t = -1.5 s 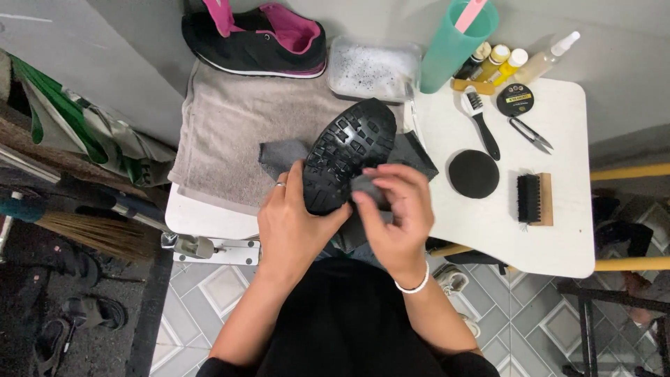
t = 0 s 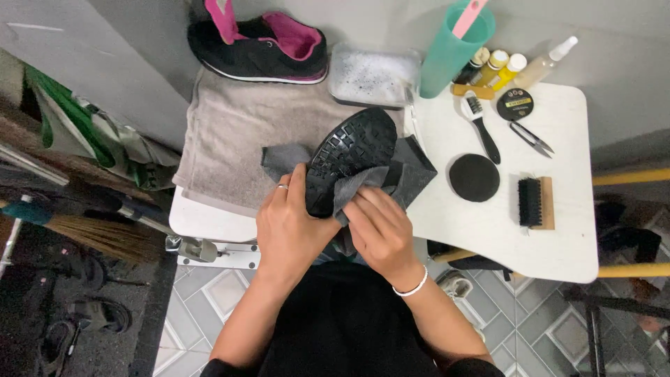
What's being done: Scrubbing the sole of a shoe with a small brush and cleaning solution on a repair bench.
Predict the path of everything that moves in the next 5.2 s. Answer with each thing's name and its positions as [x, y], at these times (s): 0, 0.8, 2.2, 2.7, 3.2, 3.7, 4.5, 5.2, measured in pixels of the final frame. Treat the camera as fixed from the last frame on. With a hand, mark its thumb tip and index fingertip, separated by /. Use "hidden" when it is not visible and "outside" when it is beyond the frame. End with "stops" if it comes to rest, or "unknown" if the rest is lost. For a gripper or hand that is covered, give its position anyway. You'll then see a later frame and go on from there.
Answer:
black sneaker with pink lining: [348, 157] [357, 150] [346, 167] [347, 171] [351, 177] [349, 171] [357, 176] [360, 169]
dark grey cleaning cloth: [377, 182] [388, 161] [379, 198] [370, 201] [380, 189] [374, 203] [390, 201] [397, 191]
left hand: [343, 205]/[300, 167] [337, 209]/[317, 172] [341, 212]/[301, 170] [340, 211]/[309, 172] [349, 215]/[319, 176] [343, 210]/[307, 169] [348, 214]/[314, 172] [348, 214]/[316, 171]
right hand: [349, 206]/[340, 201] [335, 203]/[336, 173] [408, 183]/[393, 172] [384, 184]/[363, 165] [385, 174]/[362, 152] [395, 182]/[376, 173] [431, 173]/[418, 157] [365, 204]/[350, 195]

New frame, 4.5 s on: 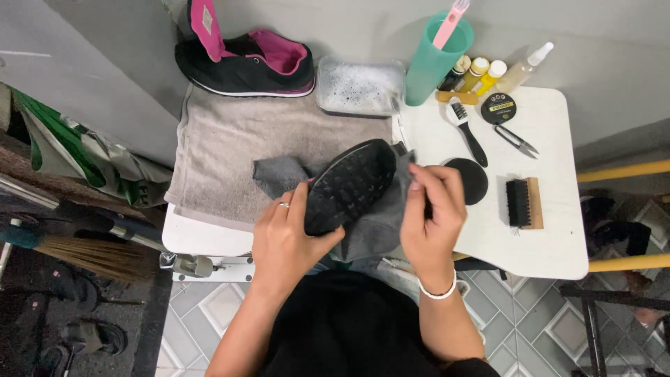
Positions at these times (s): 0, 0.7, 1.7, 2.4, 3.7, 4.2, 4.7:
black sneaker with pink lining: [349, 185] [351, 178] [347, 179] [345, 179] [352, 184] [354, 187] [342, 200]
dark grey cleaning cloth: [381, 209] [388, 199] [367, 212] [380, 212] [384, 209] [385, 212] [380, 186]
right hand: [420, 181]/[407, 166] [357, 214]/[342, 205] [391, 202]/[376, 198] [420, 186]/[410, 167] [387, 187]/[388, 173] [400, 191]/[391, 188] [365, 187]/[368, 175]

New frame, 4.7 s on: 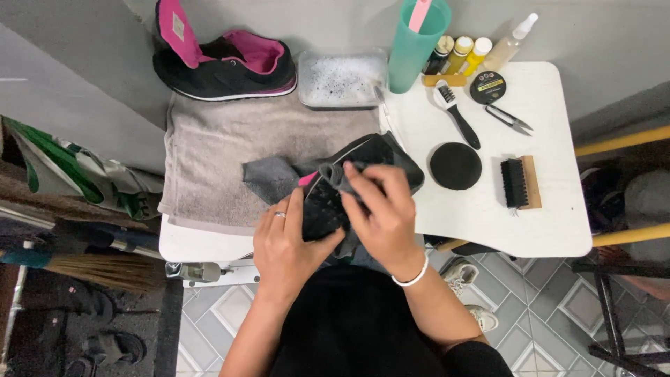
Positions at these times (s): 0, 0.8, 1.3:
black sneaker with pink lining: [330, 197] [342, 187] [348, 167]
dark grey cleaning cloth: [361, 180] [384, 192] [374, 188]
left hand: [334, 225]/[302, 191] [334, 224]/[300, 191] [301, 216]/[302, 183]
right hand: [347, 182]/[347, 170] [419, 147]/[420, 144] [322, 214]/[315, 209]

